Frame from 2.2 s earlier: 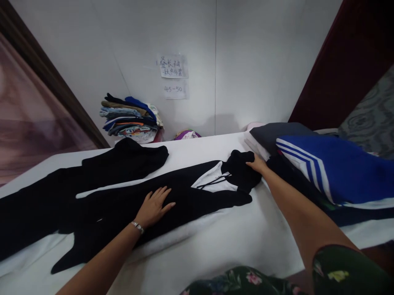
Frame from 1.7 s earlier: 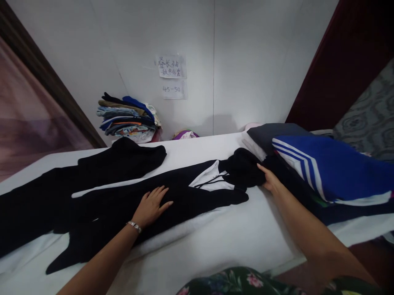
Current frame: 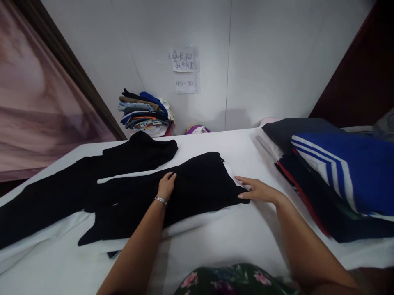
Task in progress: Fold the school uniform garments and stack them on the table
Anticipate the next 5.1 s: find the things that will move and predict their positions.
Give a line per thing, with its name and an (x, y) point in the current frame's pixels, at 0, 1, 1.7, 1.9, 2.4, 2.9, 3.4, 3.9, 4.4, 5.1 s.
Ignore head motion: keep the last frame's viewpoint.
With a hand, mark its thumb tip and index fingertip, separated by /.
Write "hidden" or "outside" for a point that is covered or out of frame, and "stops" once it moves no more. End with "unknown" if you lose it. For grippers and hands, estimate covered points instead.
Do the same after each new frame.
black and white uniform top: (174, 197) (171, 196) (170, 199) (172, 199) (217, 200) (217, 200) (218, 200) (212, 197) stops
left hand: (175, 174)/(176, 172) (174, 171)/(171, 168) (191, 181)/(186, 173) (191, 181)/(186, 173) (222, 190)/(217, 177) (200, 201)/(199, 189) (154, 209)/(149, 203) (146, 213)/(148, 206) (146, 214)/(148, 206) (144, 216)/(145, 207)
right hand: (239, 196)/(234, 178) (233, 196)/(230, 196) (226, 170)/(227, 164) (220, 172)/(221, 167) (261, 177)/(263, 174) (267, 180)/(267, 169) (200, 225)/(192, 211) (177, 198)/(172, 197) (165, 188)/(164, 189) (168, 188)/(165, 186)

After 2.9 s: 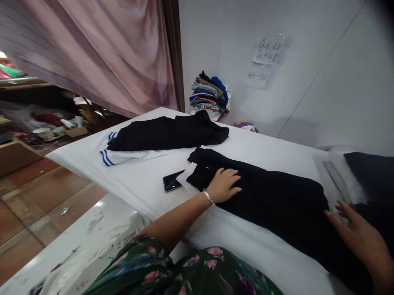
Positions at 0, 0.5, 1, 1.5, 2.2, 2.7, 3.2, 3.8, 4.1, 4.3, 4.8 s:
black and white uniform top: (254, 198) (256, 198) (250, 193) (246, 190) (247, 192) (246, 194) (247, 194) (241, 194) (242, 193) stops
left hand: (241, 189)/(242, 179) (200, 174)/(197, 168) (193, 173)/(194, 169) (193, 174)/(195, 170) (191, 175)/(193, 169) (196, 173)/(191, 166) (197, 173)/(194, 164) (216, 162)/(215, 159) (214, 158)/(218, 157) (213, 158)/(218, 157) (213, 148)/(216, 148)
right hand: (324, 212)/(329, 202) (233, 208)/(229, 193) (222, 175)/(218, 173) (210, 163)/(208, 163) (212, 164)/(210, 161) (210, 167)/(207, 163) (220, 190)/(216, 180) (275, 176)/(275, 172) (284, 178)/(283, 177) (283, 187)/(279, 185) (274, 176)/(270, 176)

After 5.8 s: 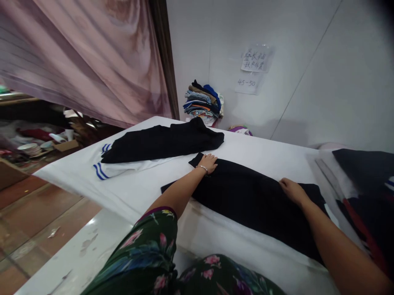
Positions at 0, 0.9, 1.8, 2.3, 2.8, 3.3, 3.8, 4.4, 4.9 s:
black and white uniform top: (246, 198) hidden (251, 199) (248, 201) (249, 200) (241, 194) (248, 194) (248, 194) (239, 191)
right hand: (279, 182)/(278, 187) (260, 183)/(255, 180) (260, 183)/(255, 180) (260, 180)/(255, 178) (258, 197)/(256, 182) (262, 212)/(263, 190) (304, 187)/(310, 175) (352, 239)/(342, 222) (348, 263)/(340, 244)

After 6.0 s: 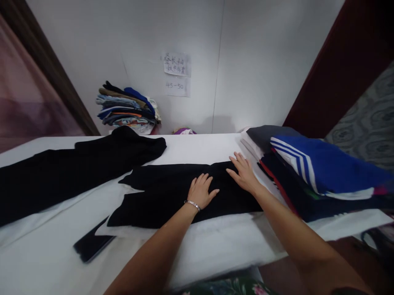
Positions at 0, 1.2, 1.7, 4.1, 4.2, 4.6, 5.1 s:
black and white uniform top: (188, 193) hidden (202, 196) (227, 185) (228, 185) (231, 186) (230, 190)
right hand: (227, 173)/(227, 161) (215, 187)/(212, 176) (209, 195)/(205, 180) (252, 164)/(250, 164) (247, 165)/(248, 169) (252, 167)/(250, 169) (237, 162)/(236, 150)

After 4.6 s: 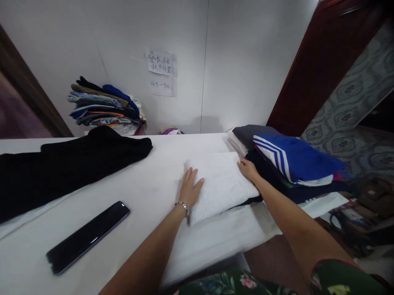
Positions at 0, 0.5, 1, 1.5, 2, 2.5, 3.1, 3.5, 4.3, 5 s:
left hand: (202, 180)/(197, 171) (197, 177)/(188, 173) stops
right hand: (237, 164)/(236, 166) (223, 160)/(222, 149) (216, 168)/(216, 162) (225, 165)/(225, 160) unknown

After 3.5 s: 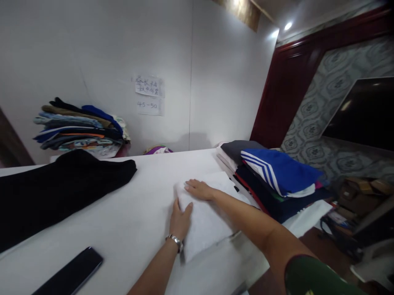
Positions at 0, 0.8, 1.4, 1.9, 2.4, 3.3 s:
black and white uniform top: (209, 210) (208, 207) (210, 208) (212, 207) (211, 205) (211, 200)
left hand: (189, 202)/(179, 197) (191, 203)/(181, 196) (192, 203)/(181, 196) (192, 200)/(178, 199) (194, 202)/(185, 198) (180, 195)/(187, 197)
right hand: (185, 187)/(186, 182) (213, 186)/(213, 180) (244, 198)/(243, 190) (249, 229)/(244, 234) (238, 208)/(228, 208) (227, 198)/(225, 196)

